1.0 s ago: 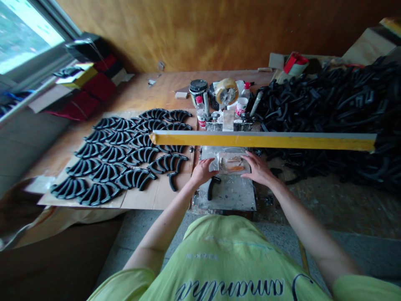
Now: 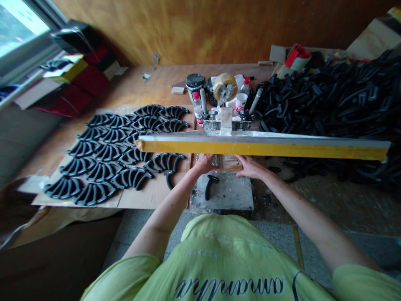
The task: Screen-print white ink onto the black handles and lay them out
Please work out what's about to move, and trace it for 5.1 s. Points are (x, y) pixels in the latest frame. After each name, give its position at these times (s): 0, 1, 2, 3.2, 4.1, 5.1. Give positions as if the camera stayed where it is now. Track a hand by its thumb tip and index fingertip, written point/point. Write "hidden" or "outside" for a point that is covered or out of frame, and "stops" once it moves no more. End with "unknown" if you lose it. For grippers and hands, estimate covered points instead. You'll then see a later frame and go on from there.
yellow-edged printing screen frame: (262, 147) (262, 147) (262, 147) (231, 178) (226, 181) (260, 141)
left hand: (217, 169)/(220, 154) (218, 165)/(218, 152) (215, 163)/(218, 151) (186, 166)/(193, 166) (198, 180)/(196, 170) (196, 154)/(201, 154)
right hand: (237, 176)/(233, 156) (235, 175)/(230, 156) (238, 170)/(234, 152) (258, 147)/(255, 145) (230, 163)/(227, 165) (234, 165)/(233, 161)

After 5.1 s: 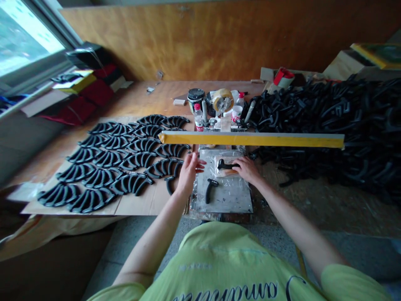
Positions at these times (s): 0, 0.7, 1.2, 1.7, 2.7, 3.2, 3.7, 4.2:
yellow-edged printing screen frame: (251, 140) (251, 140) (251, 140) (251, 140) (250, 142) (227, 183) stops
black curved handle: (227, 166) (207, 172) (182, 174) (161, 191) stops
black curved handle: hidden (285, 185) (264, 168) (225, 166) (229, 166) hidden hidden hidden
left hand: (199, 156)/(203, 157) (211, 180)/(210, 186) (185, 179)/(186, 183) (164, 190)/(158, 194) (188, 142)/(193, 139) (198, 178)/(196, 169) stops
right hand: (233, 168)/(232, 166) (290, 188)/(283, 183) (258, 170)/(258, 164) (232, 168)/(225, 167) (257, 154)/(257, 147) (230, 145)/(229, 133) (230, 169)/(227, 171) (224, 159)/(220, 153)

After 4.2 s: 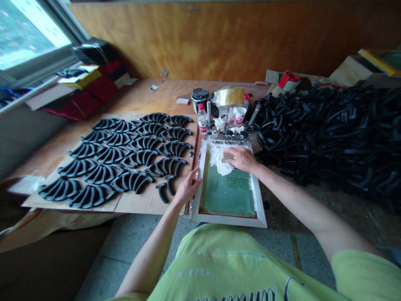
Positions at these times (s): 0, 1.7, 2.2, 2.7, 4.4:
yellow-edged printing screen frame: (228, 184) (264, 141) (264, 141) (237, 166) (259, 144)
ink-covered squeegee: (224, 159) hidden hidden (228, 151) (228, 151)
black curved handle: hidden (268, 171) (227, 168) hidden (148, 202)
left hand: (201, 179)/(198, 170) (157, 194)/(156, 199) (167, 178)/(162, 181) (187, 150)/(199, 155) (186, 136)/(195, 136)
right hand: (227, 161)/(223, 154) (267, 174)/(269, 170) (235, 170)/(228, 168) (262, 152)/(258, 147) (246, 158)/(247, 154)

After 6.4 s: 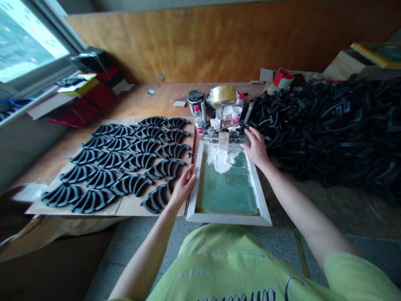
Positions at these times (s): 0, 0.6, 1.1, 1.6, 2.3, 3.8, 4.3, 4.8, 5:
yellow-edged printing screen frame: (227, 184) (224, 182) (226, 183) (250, 139) (233, 134) stops
black curved handle: hidden hidden hidden (228, 166) (205, 174) (149, 193) (141, 214) (142, 210) (142, 208)
black curved handle: hidden hidden hidden hidden hidden (265, 162) (244, 162) (229, 167) (223, 166)
left hand: (196, 175)/(194, 168) (200, 180)/(196, 172) (199, 179)/(196, 171) (182, 137)/(193, 141) (206, 180)/(208, 183) (153, 192)/(158, 194) (142, 213)/(144, 217) unknown
right hand: (242, 145)/(243, 133) (228, 170)/(227, 173) (224, 159)/(219, 152) (247, 153)/(248, 151) (243, 172)/(239, 168) (258, 165)/(263, 161) (242, 166)/(242, 161) (230, 169)/(228, 166) (219, 171)/(217, 170)

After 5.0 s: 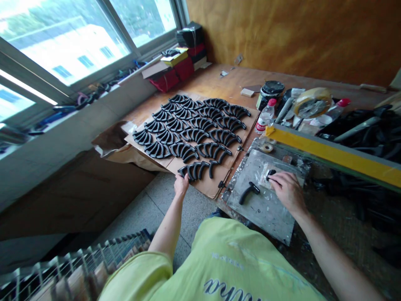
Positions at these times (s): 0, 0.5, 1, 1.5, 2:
left hand: (187, 174)/(182, 177) (191, 177)/(187, 174) (194, 173)/(191, 170) (203, 180)/(201, 174) (208, 177)/(205, 175)
right hand: (270, 180)/(266, 178) (206, 177)/(207, 172) (200, 178)/(205, 175) (211, 186)/(209, 178) (263, 209)/(258, 204)

